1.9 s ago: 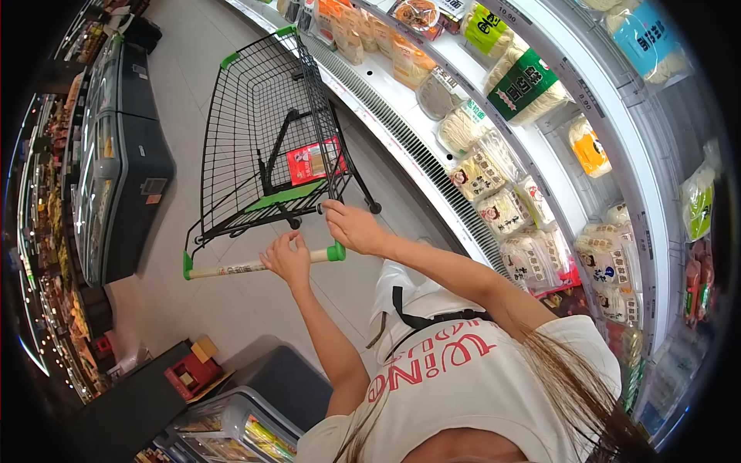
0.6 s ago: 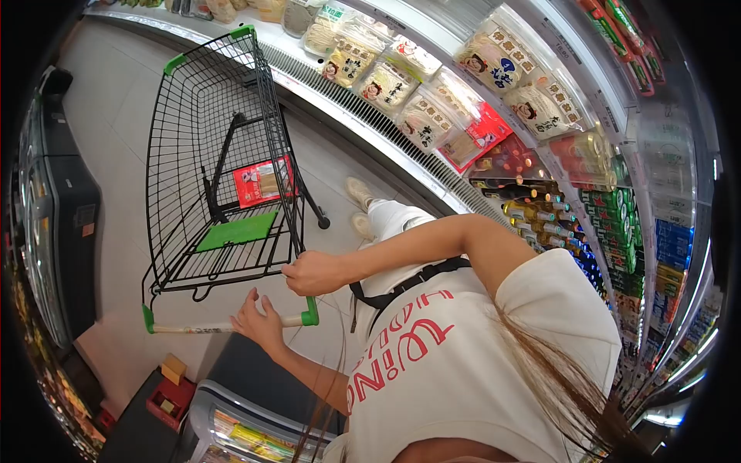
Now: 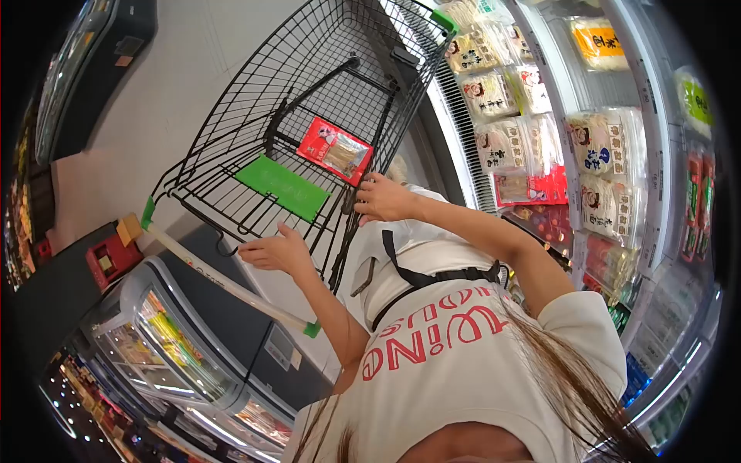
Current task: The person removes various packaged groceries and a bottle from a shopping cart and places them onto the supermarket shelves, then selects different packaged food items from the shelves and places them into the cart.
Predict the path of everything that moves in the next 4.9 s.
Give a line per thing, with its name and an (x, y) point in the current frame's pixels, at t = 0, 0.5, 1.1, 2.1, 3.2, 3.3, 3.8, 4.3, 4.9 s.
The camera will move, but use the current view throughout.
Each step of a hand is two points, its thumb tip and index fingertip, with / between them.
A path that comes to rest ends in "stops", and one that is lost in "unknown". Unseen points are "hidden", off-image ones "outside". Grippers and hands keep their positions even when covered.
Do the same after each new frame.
black wire shopping cart with green trim: (303, 145) (305, 157) (305, 157) (305, 157) (305, 157) (305, 157) (305, 157) (334, 133) (325, 114)
red packet of hot pot noodles: (336, 150) (325, 153) (328, 157) (361, 146) (524, 199) (527, 195) (521, 187) (526, 191) (526, 191)
left hand: (273, 225)/(238, 245) (336, 170)/(338, 171) (339, 170)/(337, 170) (358, 187)/(355, 172) (517, 188)/(523, 172) (514, 190)/(517, 170) (480, 201)/(486, 185) (354, 237)/(344, 225) (355, 207)/(356, 198)
right hand: (362, 226)/(364, 208) (345, 190)/(349, 187) (339, 156)/(347, 148) (395, 139)/(383, 127) (522, 203)/(524, 205) (518, 201)/(522, 205) (495, 193)/(496, 193) (378, 176)/(384, 180) (369, 140)/(373, 145)

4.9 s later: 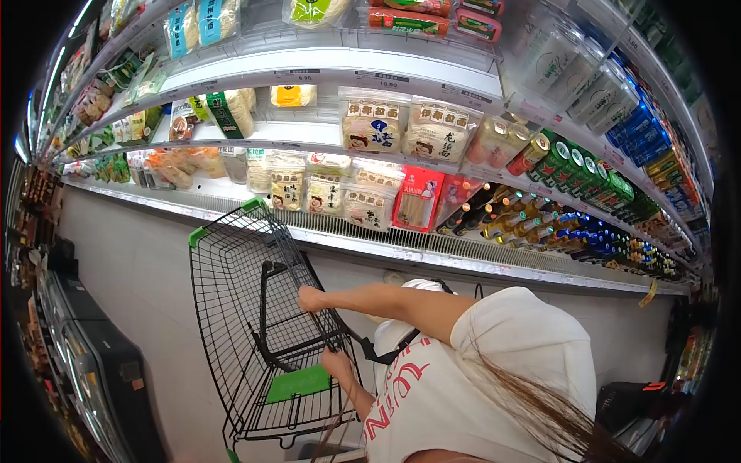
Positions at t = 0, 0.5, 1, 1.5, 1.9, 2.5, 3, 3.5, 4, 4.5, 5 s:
black wire shopping cart with green trim: (269, 326) (258, 319) (242, 308) (228, 301) (219, 329) stops
black and gold pack of sausages: hidden outside outside outside outside outside outside outside (211, 177) (196, 276) (281, 311)
left hand: (336, 354)/(332, 349) (323, 350)/(316, 343) (305, 350)/(298, 342) (298, 326)/(288, 334) (259, 172)/(251, 155) outside unknown
right hand: (305, 311)/(310, 310) (296, 305)/(302, 296) (273, 311)/(290, 312) (260, 293)/(271, 291) (257, 146)/(260, 119) outside outside outside (233, 147)/(231, 154) (189, 243)/(194, 250) (279, 312)/(282, 308)

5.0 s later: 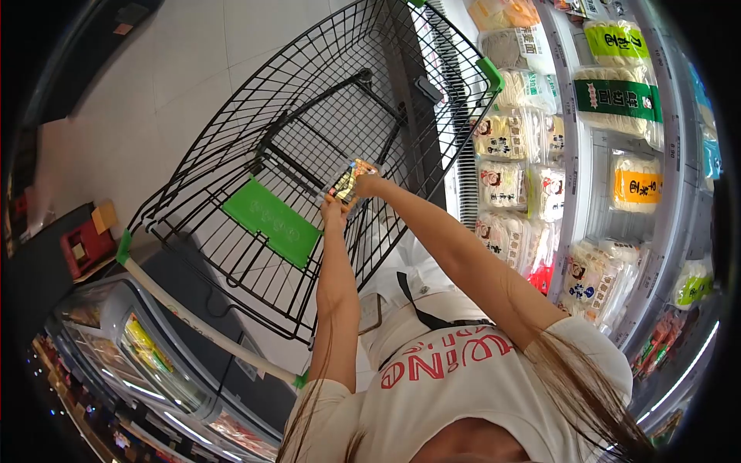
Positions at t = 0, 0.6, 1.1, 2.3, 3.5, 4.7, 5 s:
black wire shopping cart with green trim: (310, 168) (321, 163) (368, 128) outside outside outside outside
black and gold pack of sausages: (351, 183) outside stops
left hand: (338, 197)/(333, 195) (364, 221)/(360, 206) (380, 251)/(383, 233) (298, 70)/(299, 72) outside unknown
right hand: (358, 196)/(362, 192) (373, 215)/(374, 199) (398, 241)/(404, 213) (318, 35)/(332, 23) outside unknown

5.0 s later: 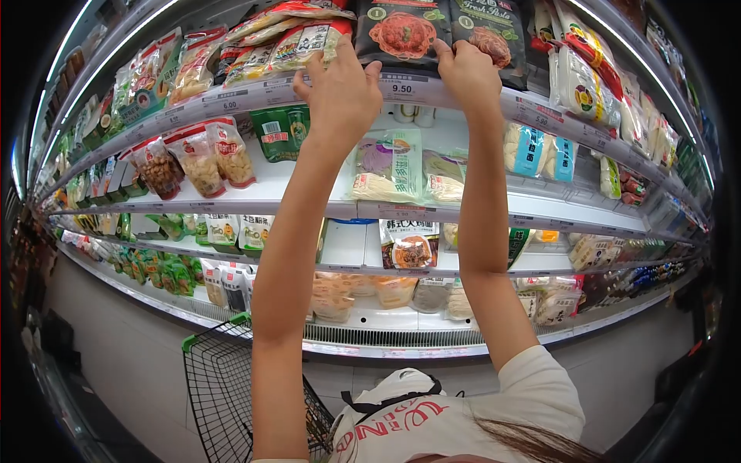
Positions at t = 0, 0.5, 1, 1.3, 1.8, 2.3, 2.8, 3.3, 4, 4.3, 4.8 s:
black fresh pasta pack with red spaghetti picture: (403, 32) (418, 41) (251, 354) (259, 425) (283, 408) (284, 399) (289, 403) stops
black fresh pasta pack with brown spaghetti picture: (490, 37) (490, 37) (490, 37) (490, 37) (490, 37) (490, 37) (490, 37) (490, 37) (502, 43) (455, 111) (231, 346)
left hand: (373, 71)/(346, 39) (371, 73)/(339, 45) (264, 389)/(253, 380) (273, 438)/(267, 435) (289, 424)/(284, 419) (286, 410)/(280, 421) (243, 371)/(238, 366) (482, 114)/(464, 79) (488, 75)/(469, 60) (446, 190)/(387, 159) (238, 386)/(219, 383)
right hand: (439, 43)/(455, 61) (471, 59)/(449, 62) (275, 350)/(278, 351) (277, 415)/(280, 409) (305, 424)/(302, 420) (300, 410)/(298, 408) (299, 378)/(293, 371) (539, 89)/(547, 82) (545, 63)/(540, 80) (503, 179)/(489, 192) (253, 384)/(257, 376)

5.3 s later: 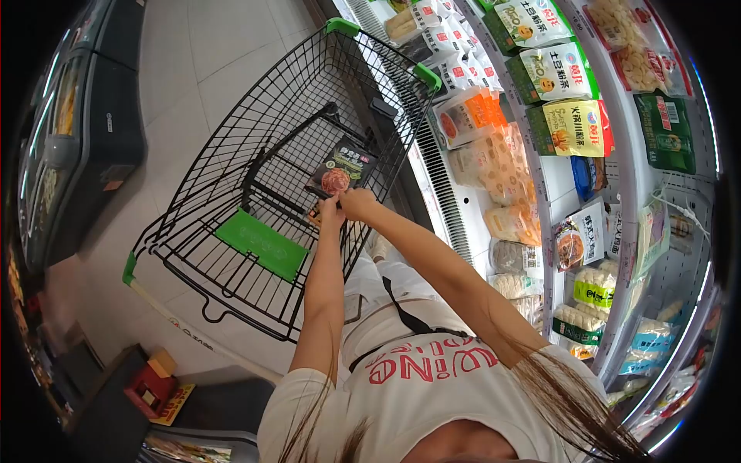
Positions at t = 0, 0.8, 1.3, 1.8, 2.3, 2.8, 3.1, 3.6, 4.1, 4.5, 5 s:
black wire shopping cart with green trim: (289, 185) (272, 224) (281, 206) (277, 167) (291, 116) (273, 47) (267, 20) outside outside stops
black fresh pasta pack with brown spaghetti picture: (343, 171) (263, 49) stops
left hand: (335, 191)/(331, 191) (427, 289)/(433, 260) (400, 378)/(413, 357) (376, 417)/(391, 400) (399, 291)/(413, 274) (497, 22)/(500, 21) outside outside unknown
right hand: (346, 209)/(347, 203) (368, 248)/(366, 237) (368, 242)/(370, 228) (373, 221)/(368, 206) (368, 183)/(365, 171) (344, 116)/(338, 108) (345, 105)/(337, 96) (274, 56)/(271, 49) unknown

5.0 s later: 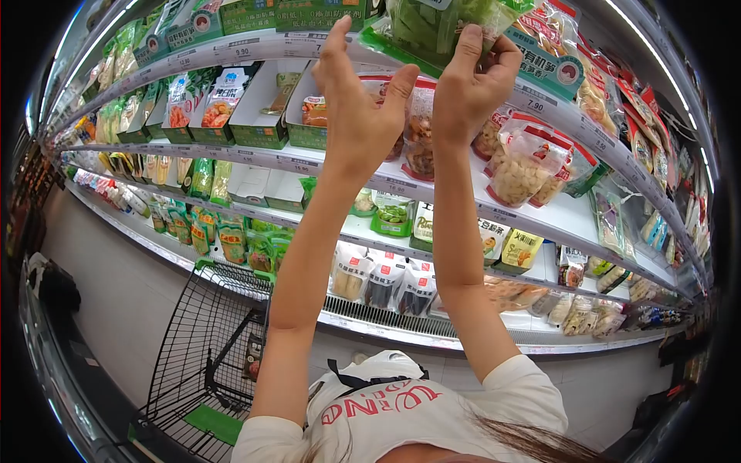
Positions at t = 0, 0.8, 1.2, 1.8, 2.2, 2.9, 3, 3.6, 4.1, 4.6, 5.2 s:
black wire shopping cart with green trim: (214, 365) (214, 365) (214, 365) (194, 374) (231, 391) (214, 386) (212, 383) (199, 363) (176, 357) (148, 339) (130, 323)
green packet of vegetables: (440, 25) (228, 332) (230, 351) (229, 343) (217, 380) (193, 377) stops
left hand: (411, 75)/(349, 26) (233, 355)/(227, 346) (226, 359)/(225, 357) (232, 355)/(231, 357) (223, 390)/(227, 391) (245, 405)/(243, 401) (243, 405)/(243, 403) (229, 391)/(231, 389) (199, 372)/(202, 372) (158, 340)/(161, 341) (143, 330)/(146, 332)
right hand: (474, 31)/(480, 35) (242, 328)/(241, 323) (242, 342)/(252, 339) (249, 339)/(252, 335) (232, 383)/(231, 380) (244, 392)/(247, 385) (246, 392)/(248, 385) (226, 379)/(234, 370) (193, 359)/(199, 351) (156, 327)/(159, 321) (133, 303)/(135, 298)

